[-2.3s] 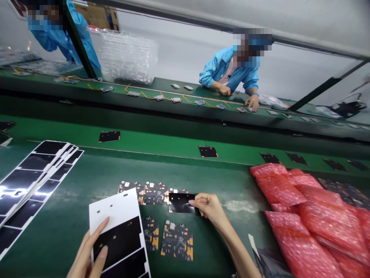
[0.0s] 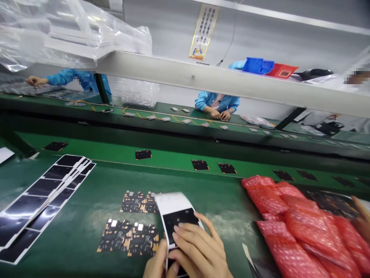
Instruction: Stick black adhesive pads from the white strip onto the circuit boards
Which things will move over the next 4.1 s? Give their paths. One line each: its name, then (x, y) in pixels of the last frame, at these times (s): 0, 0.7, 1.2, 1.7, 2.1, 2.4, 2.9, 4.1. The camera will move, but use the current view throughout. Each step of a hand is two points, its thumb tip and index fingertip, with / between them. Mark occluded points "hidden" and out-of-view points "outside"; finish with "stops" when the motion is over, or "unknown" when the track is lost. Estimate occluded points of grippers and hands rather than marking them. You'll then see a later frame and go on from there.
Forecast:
white backing strip: (180, 228) hidden hidden hidden (125, 231) (123, 232) (124, 234) (123, 236)
black adhesive pad: (181, 224) (224, 209) (184, 242) (194, 222) (178, 251) stops
right hand: (177, 247)/(176, 231) (228, 211)/(220, 212) (196, 238)/(194, 213) (199, 222)/(209, 234) (184, 245)/(198, 261) (183, 249)/(197, 265) (182, 247)/(196, 265) (182, 245)/(197, 263)

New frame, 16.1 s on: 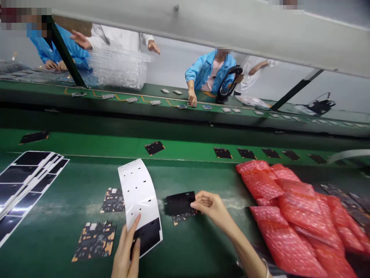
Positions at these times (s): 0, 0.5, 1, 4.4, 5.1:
white backing strip: (140, 202) (137, 203) (137, 204) hidden (150, 221)
black adhesive pad: (180, 203) (184, 208) (185, 208) (237, 154) (237, 154)
black adhesive pad: (146, 237) (145, 237) (144, 238) hidden (153, 244)
circuit board: (113, 200) (113, 200) (113, 200) (154, 206) (170, 206)
circuit board: (95, 240) (95, 240) (95, 240) (152, 235) (174, 237)
right hand: (190, 203)/(196, 205) (190, 204)/(196, 209) (190, 206)/(197, 210) (150, 239)/(142, 213) (162, 239)/(162, 224)

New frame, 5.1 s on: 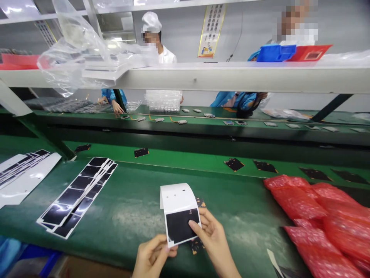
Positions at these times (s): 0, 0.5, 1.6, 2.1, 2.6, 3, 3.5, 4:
white backing strip: (180, 208) (175, 209) (164, 214) (167, 216) (163, 211) (160, 207) (153, 212) (152, 213)
black adhesive pad: (183, 225) (180, 222) (173, 227) (204, 208) (176, 217) (190, 201) (196, 207) (197, 209)
left hand: (168, 243)/(174, 245) (168, 242)/(174, 248) (170, 241)/(163, 216) (164, 234)/(168, 217) unknown
right hand: (190, 221)/(190, 215) (189, 222)/(195, 204) (180, 245)/(172, 245) (207, 224)/(203, 221) (185, 211)/(185, 207) (195, 200)/(203, 207) (200, 203)/(207, 210) (201, 205)/(207, 212)

